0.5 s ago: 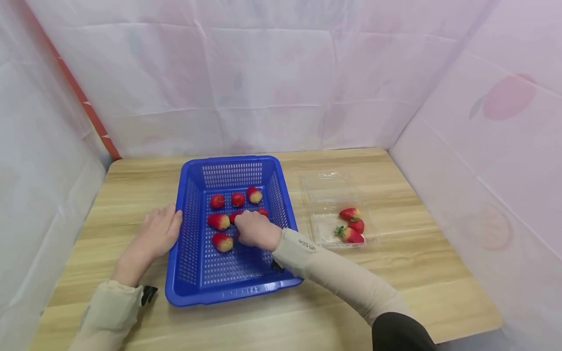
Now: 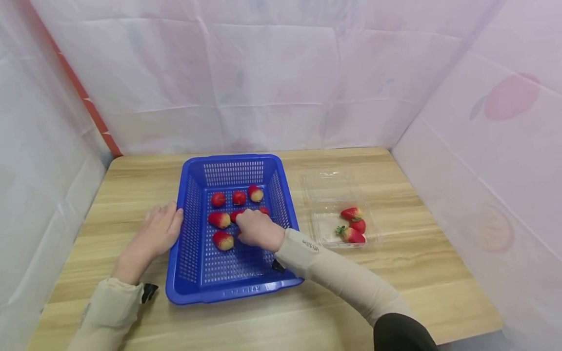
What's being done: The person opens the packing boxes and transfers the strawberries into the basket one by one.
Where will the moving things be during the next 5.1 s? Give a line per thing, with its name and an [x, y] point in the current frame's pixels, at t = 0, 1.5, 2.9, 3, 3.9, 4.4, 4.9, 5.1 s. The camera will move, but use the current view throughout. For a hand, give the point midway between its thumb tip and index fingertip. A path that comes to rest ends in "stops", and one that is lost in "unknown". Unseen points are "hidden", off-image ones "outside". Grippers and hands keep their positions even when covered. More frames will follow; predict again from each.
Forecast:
red strawberry with pale shoulder and green leaves: [351, 235] [351, 235] [351, 235] [351, 235] [337, 233] [336, 230] [334, 219] [334, 216]
right hand: [248, 237] [269, 213] [355, 224] [358, 228] [352, 236] [349, 236] [351, 226] [350, 223]

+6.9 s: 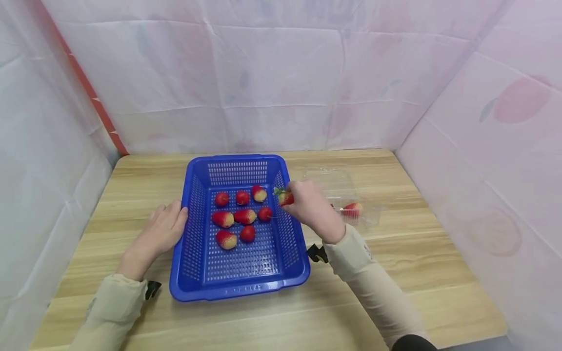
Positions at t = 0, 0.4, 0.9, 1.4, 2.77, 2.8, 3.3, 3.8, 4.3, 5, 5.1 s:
red strawberry with pale shoulder and green leaves: [284, 198] [272, 205] [261, 215] [261, 224] [269, 237] stops
right hand: [295, 202] [281, 213] [272, 223] [273, 227] [271, 231] [271, 231] [273, 224] [292, 196] [323, 182] [341, 201] [340, 204]

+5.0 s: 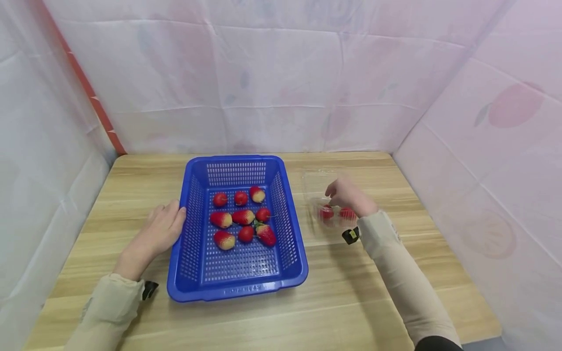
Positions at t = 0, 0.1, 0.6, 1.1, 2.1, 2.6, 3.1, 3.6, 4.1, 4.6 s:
small red strawberry with green leaves: [326, 213] [326, 213] [327, 212] [327, 218] [334, 209] [333, 201] [331, 193] [316, 189] [290, 199] [270, 204]
right hand: [339, 202] [338, 204] [337, 216] [338, 221] [344, 214] [343, 205] [342, 197] [324, 194] [296, 205] [276, 210]

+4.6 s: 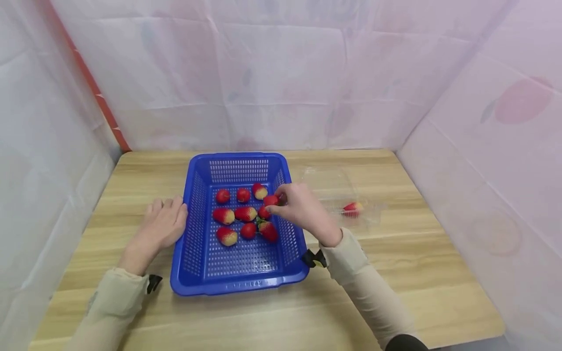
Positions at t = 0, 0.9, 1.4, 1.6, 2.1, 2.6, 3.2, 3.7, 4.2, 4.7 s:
small red strawberry with green leaves: [272, 201] [239, 233] [232, 249] [226, 256] [225, 260] [225, 266] stops
right hand: [278, 207] [246, 244] [238, 253] [234, 259] [235, 264] [233, 263] [237, 247] [266, 221] [307, 193] [349, 191]

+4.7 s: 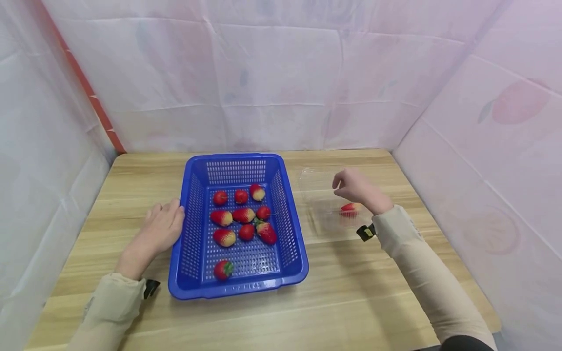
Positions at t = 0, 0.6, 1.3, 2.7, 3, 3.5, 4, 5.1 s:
long red strawberry with pale shoulder: [350, 209] [348, 210] [344, 219] [348, 201] [348, 196] [336, 191] [320, 192] [271, 213]
right hand: [347, 191] [358, 209] [356, 223] [361, 204] [359, 198] [348, 193] [329, 197] [279, 221]

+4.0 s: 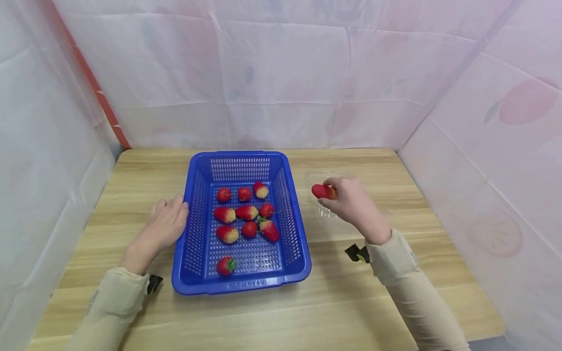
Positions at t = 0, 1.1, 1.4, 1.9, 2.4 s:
long red strawberry with pale shoulder: [323, 191] [274, 211] [262, 222] [250, 246] [246, 260]
right hand: [332, 196] [282, 220] [272, 230] [259, 254] [260, 267]

